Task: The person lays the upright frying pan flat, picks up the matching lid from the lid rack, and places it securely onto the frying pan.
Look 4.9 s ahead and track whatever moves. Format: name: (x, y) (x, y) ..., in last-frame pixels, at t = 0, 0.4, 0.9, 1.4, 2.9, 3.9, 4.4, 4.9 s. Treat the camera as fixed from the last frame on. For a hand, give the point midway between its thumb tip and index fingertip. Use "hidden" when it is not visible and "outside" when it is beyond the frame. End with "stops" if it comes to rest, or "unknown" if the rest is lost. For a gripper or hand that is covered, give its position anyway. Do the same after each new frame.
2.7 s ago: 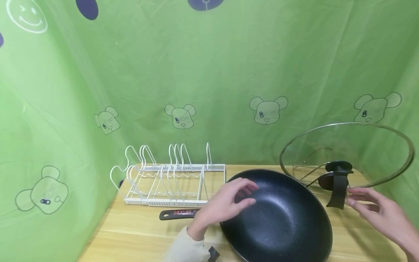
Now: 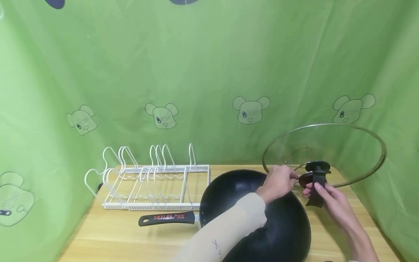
glass pan lid with black handle: (323, 156) (324, 157) (324, 157) (324, 157) (364, 138) (371, 143) (363, 152) (342, 157)
left hand: (307, 178) (308, 178) (308, 178) (308, 179) (308, 179) (300, 179) (287, 175) (265, 175)
right hand: (319, 184) (320, 186) (320, 187) (320, 187) (356, 182) (375, 188) (383, 193) (373, 193)

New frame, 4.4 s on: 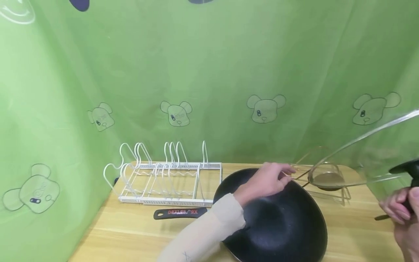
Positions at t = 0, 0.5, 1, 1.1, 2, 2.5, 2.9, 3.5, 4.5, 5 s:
glass pan lid with black handle: (386, 153) (363, 158) (330, 172) (319, 176) (290, 192) (282, 198) (280, 202) (280, 205) (277, 208) (277, 209)
left hand: (302, 175) (280, 175) (257, 182) (250, 184) (216, 195) (210, 203) (206, 204) (199, 208) stops
right hand: (408, 195) (396, 196) (376, 194) (367, 193) (327, 181) (308, 181) (300, 182) (303, 186) (299, 184) (299, 185)

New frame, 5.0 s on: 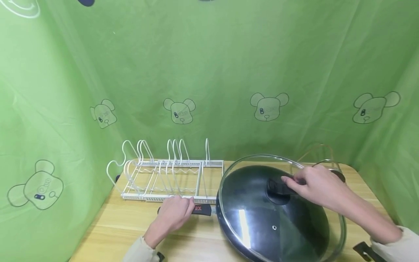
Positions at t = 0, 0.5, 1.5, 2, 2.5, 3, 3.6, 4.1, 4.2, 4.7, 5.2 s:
glass pan lid with black handle: (281, 207) (280, 210) (275, 212) stops
right hand: (302, 184) (300, 187) (293, 189) stops

